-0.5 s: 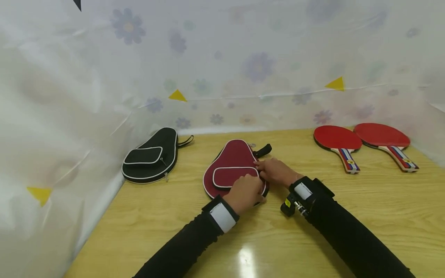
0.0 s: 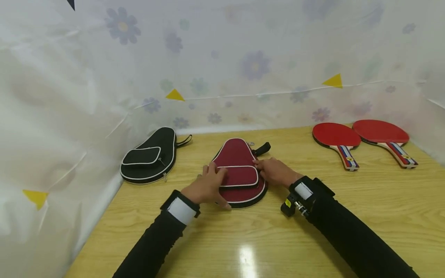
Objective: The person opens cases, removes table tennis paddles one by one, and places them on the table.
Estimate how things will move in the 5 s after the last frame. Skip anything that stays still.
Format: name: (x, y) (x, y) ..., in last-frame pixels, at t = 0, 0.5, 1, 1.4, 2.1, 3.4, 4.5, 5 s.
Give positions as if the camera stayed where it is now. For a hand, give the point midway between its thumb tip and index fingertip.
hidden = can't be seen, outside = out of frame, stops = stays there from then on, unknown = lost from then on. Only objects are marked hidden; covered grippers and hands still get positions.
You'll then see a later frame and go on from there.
maroon paddle case: (237, 168) (236, 169) (235, 169) (236, 168) (237, 161) (237, 153) stops
left hand: (232, 192) (225, 189) (224, 190) (226, 188) (227, 180) (227, 171) (247, 167) (253, 167)
right hand: (259, 170) (260, 176) (249, 194) (250, 193) (250, 185) (249, 174) (254, 164) (262, 162)

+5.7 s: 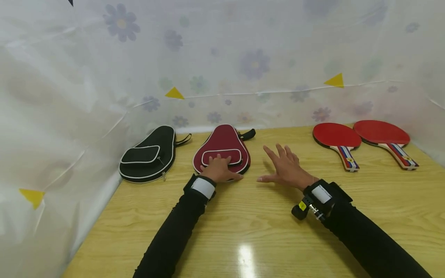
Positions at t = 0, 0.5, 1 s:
maroon paddle case: (222, 151) (213, 151) (205, 151)

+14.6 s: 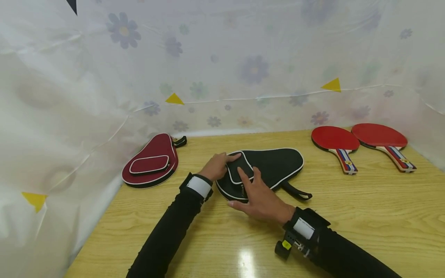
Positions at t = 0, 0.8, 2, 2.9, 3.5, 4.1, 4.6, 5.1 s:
left hand: (234, 159) (237, 156) (224, 166) (231, 195) (227, 190) (226, 188) stops
right hand: (237, 185) (232, 182) (236, 172) (237, 168) (235, 165) (233, 163) (236, 164) (240, 168)

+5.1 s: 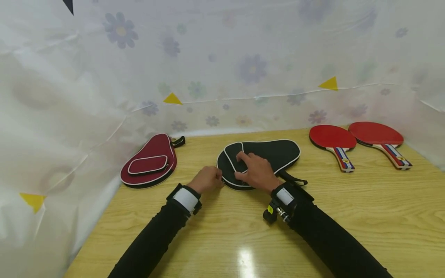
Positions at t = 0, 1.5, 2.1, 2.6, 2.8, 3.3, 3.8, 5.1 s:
right hand: (238, 167) (245, 163) (248, 165) (250, 165) (251, 166) (254, 164) (253, 163) (235, 172)

